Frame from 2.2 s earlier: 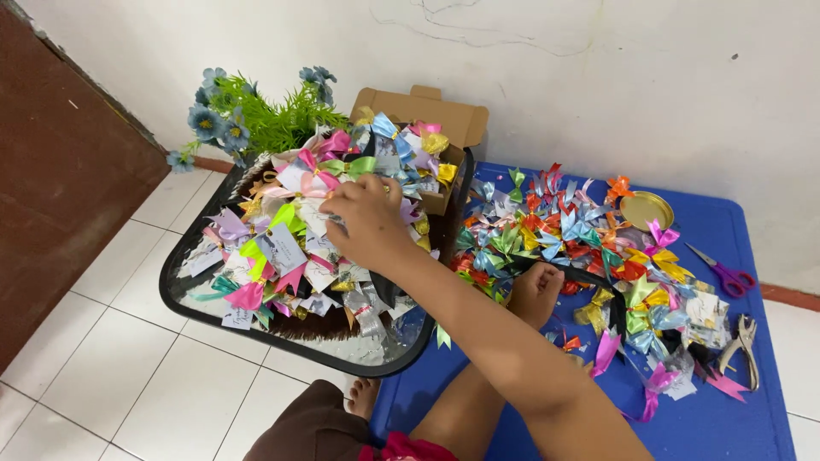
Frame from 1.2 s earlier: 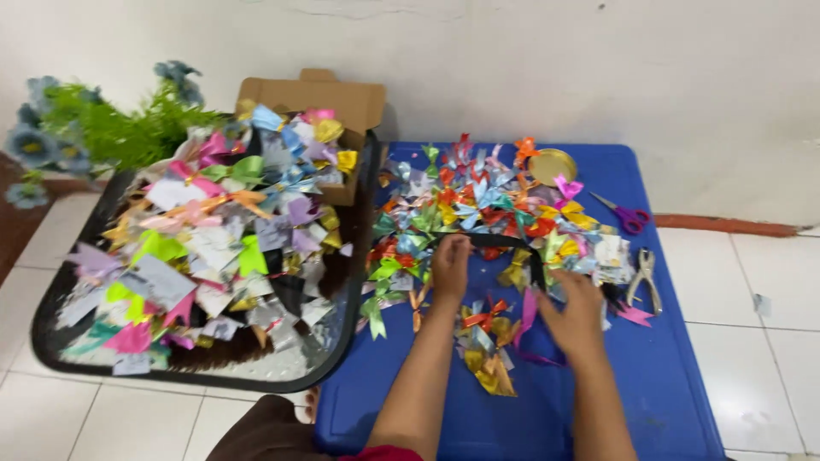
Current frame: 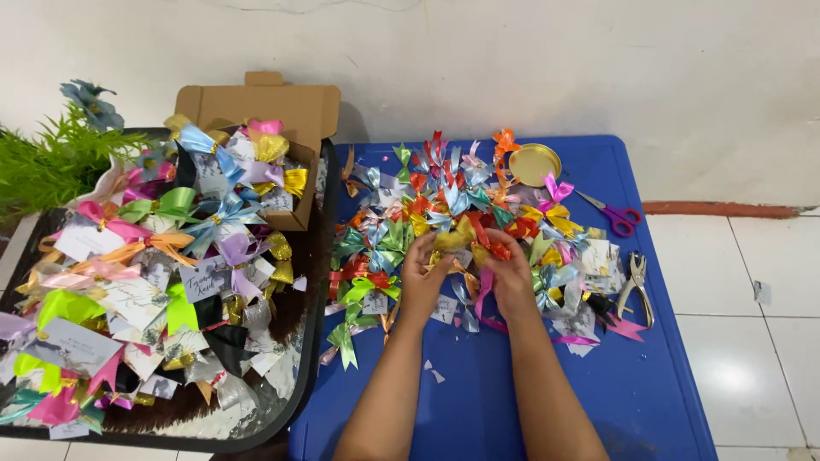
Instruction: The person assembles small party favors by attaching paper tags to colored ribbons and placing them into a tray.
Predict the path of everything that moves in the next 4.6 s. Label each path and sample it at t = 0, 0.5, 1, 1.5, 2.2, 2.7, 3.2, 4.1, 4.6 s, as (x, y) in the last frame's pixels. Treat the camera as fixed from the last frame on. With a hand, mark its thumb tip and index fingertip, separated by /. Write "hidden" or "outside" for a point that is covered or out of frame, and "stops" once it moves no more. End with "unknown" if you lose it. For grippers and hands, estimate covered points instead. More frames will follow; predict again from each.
red ribbon bow: (488, 241) (492, 233) (480, 232) (480, 236) (452, 256) (455, 249) (453, 245) (436, 244) (432, 241)
gold ribbon bow: (455, 239) (448, 217) (451, 224) (437, 219) (440, 213) stops
left hand: (451, 258)/(433, 233) (441, 254)/(414, 232) (439, 253)/(423, 239) (451, 256)/(443, 243) (452, 257)/(444, 252) (453, 257)/(441, 255) (450, 257)/(447, 259) (433, 250)/(420, 248) (423, 248)/(410, 247)
right hand: (485, 255)/(492, 230) (491, 246)/(497, 229) (493, 243)/(498, 229) (495, 245)/(500, 238) (461, 258)/(466, 246) (467, 254)/(470, 242) (474, 247)/(474, 243) (449, 268)/(451, 265) (447, 270)/(445, 263)

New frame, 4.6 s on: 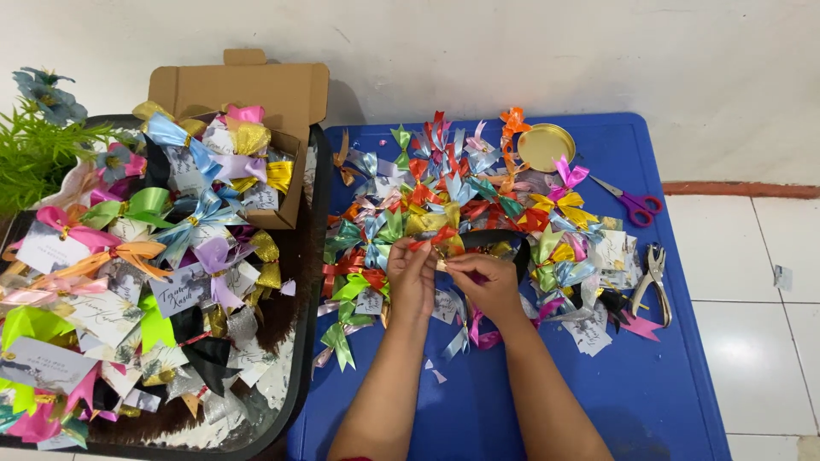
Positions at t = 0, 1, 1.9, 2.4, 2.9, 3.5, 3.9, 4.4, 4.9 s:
red ribbon bow: (436, 241) (464, 264) (462, 258) stops
left hand: (427, 244)/(413, 243) (450, 262)/(436, 253) (452, 260)/(441, 249) stops
right hand: (452, 269)/(450, 263) (475, 254)/(481, 248) (494, 243)/(499, 244) (492, 245)/(493, 245) (485, 259)/(489, 258) (631, 243)/(634, 237) (601, 260)/(628, 254) (605, 261)/(630, 256) (626, 258)/(641, 254)

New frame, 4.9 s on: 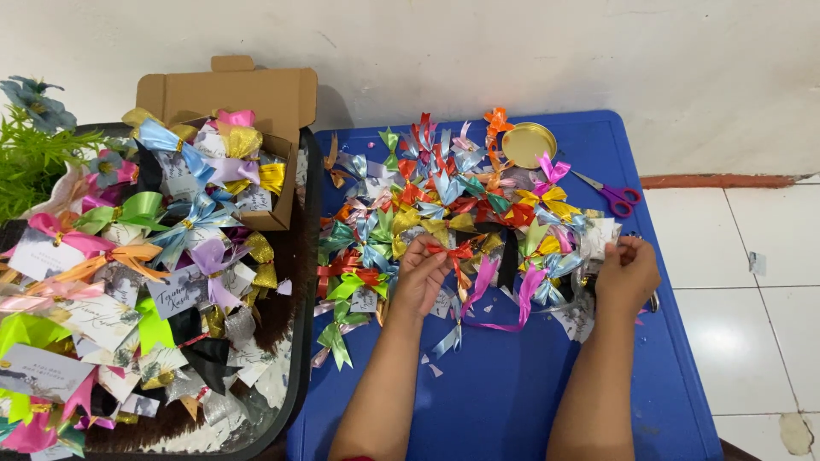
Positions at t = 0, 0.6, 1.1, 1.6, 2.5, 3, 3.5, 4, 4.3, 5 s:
red ribbon bow: (455, 254) (455, 254) (453, 254) (452, 254) (466, 269) (466, 267) stops
white paper tag: (600, 237) (612, 220) (615, 215) (593, 219) (472, 245) (472, 247) (472, 248) (472, 248) (470, 249) (465, 251)
left hand: (441, 253)/(434, 244) (440, 254)/(433, 245) (440, 254)/(432, 246) (440, 254)/(432, 246) (457, 269)/(447, 258) (462, 269)/(452, 260) (464, 270)/(454, 262) stops
right hand: (608, 248)/(622, 244) (609, 238)/(629, 233) (617, 238)/(639, 223) (602, 231)/(613, 230) (487, 247)/(492, 240) (483, 254)/(486, 239) (481, 253)/(484, 240) (479, 253)/(481, 238) (480, 252)/(478, 238) (477, 263)/(465, 242)

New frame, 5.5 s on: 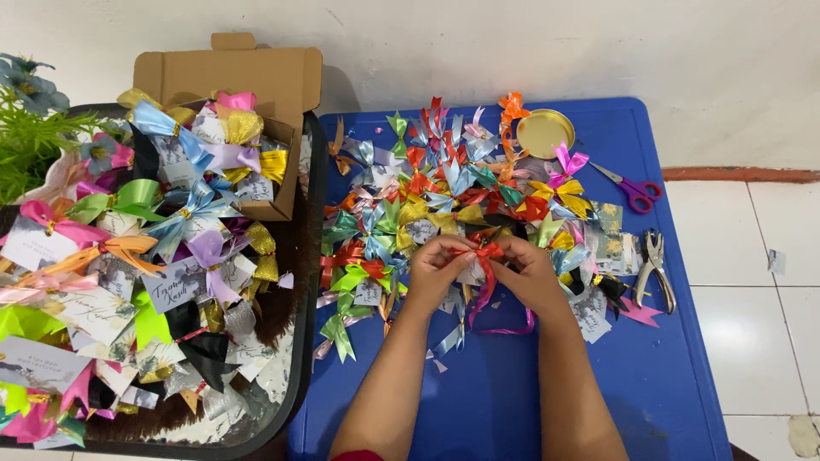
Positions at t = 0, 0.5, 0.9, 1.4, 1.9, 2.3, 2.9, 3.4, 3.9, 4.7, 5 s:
red ribbon bow: (483, 255) (490, 266) (493, 277) (471, 245) (464, 236) (464, 236) (477, 251) (494, 280) (482, 270) (472, 238) (471, 235)
white paper tag: (471, 270) (478, 284) (482, 289) (468, 271) (463, 261) (460, 253) (475, 270) (484, 303) (489, 293) (469, 262) (465, 257)
left hand: (476, 258)/(468, 251) (484, 271)/(476, 260) (491, 279)/(485, 270) (467, 256)/(468, 240) (452, 244)/(451, 233) (453, 244)/(449, 233) (463, 252)/(460, 243) (483, 285)/(483, 277) (488, 277)/(488, 264) (464, 248)/(467, 239) (461, 246)/(463, 238)
right hand: (487, 265)/(487, 259) (505, 242)/(493, 250) (491, 255)/(490, 260) (468, 254)/(468, 254) (460, 253)/(457, 249) (461, 252)/(463, 246) (480, 264)/(484, 252) (497, 272)/(494, 266) (489, 263)/(492, 251) (472, 245)/(468, 250) (467, 243)/(470, 246)

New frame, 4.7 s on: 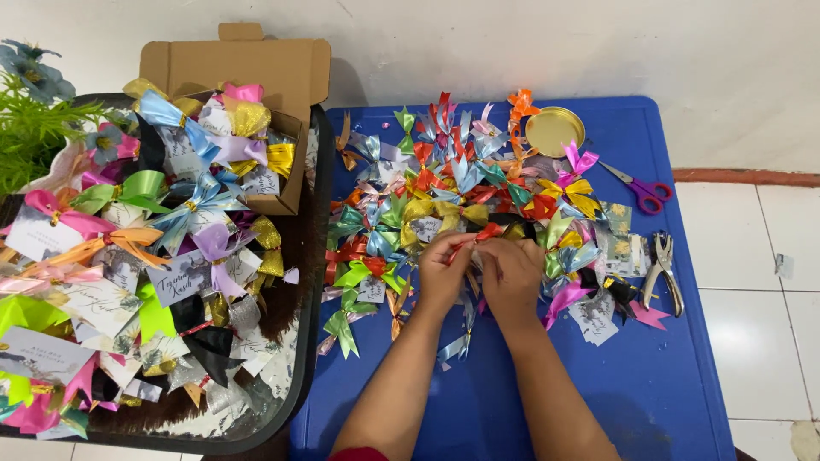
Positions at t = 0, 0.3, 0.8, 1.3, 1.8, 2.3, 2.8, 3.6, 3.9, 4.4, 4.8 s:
red ribbon bow: (480, 236) (480, 232) (481, 231) (489, 237) (485, 266) (481, 244) (480, 242) (486, 235) (380, 280) (116, 163) (140, 213)
white paper tag: (477, 260) (473, 254) (473, 254) (481, 265) (464, 290) (471, 272) (481, 265) (483, 261) (393, 312) (141, 203) (172, 228)
left hand: (472, 245)/(475, 237) (469, 244)/(471, 235) (470, 241)/(472, 232) (473, 246)/(475, 237) (467, 262)/(472, 255) (467, 252)/(472, 242) (475, 249)/(480, 236) (438, 225)/(450, 216) (457, 230)/(459, 218) (451, 239)/(456, 235) (458, 238)/(464, 240)
right hand: (481, 243)/(477, 248) (476, 241)/(479, 243) (480, 237)/(483, 241) (479, 249)/(488, 242) (476, 268)/(473, 257) (478, 256)/(482, 230) (482, 245)/(487, 233) (496, 241)/(521, 218) (396, 292)/(433, 287) (124, 187)/(124, 159) (155, 240)/(143, 212)

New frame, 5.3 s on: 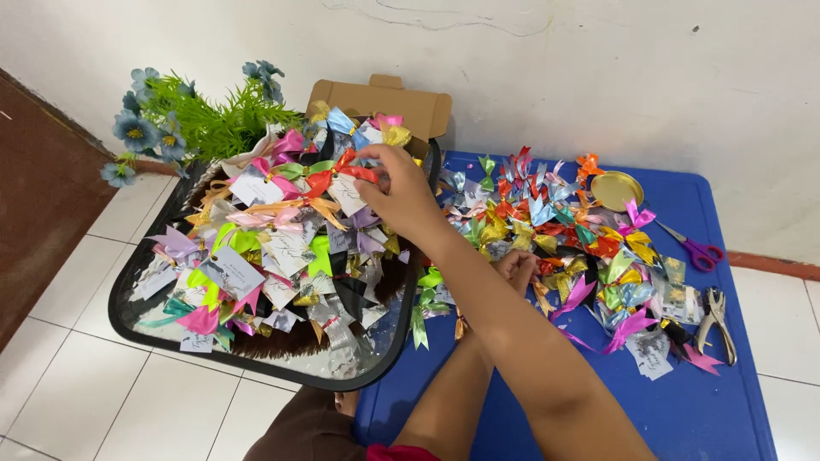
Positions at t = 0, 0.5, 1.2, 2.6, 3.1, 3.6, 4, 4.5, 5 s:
orange ribbon bow: hidden hidden hidden hidden (449, 218) (449, 218) (449, 218) (461, 221) (543, 247)
left hand: (532, 258)/(536, 259) (537, 271)/(541, 266) (546, 260)/(530, 228) (449, 270)/(415, 259) (511, 261)/(473, 247) (457, 266)/(429, 245) (428, 236)/(422, 218) (455, 244)/(449, 228) (531, 267)/(534, 258)
right hand: (356, 188)/(357, 157) (599, 247)/(624, 236) (586, 285)/(622, 246) (624, 261)/(621, 240) (622, 262)/(619, 241) (619, 261)/(617, 240) (623, 257)/(619, 236) (559, 263)/(563, 243) (554, 262)/(553, 249)

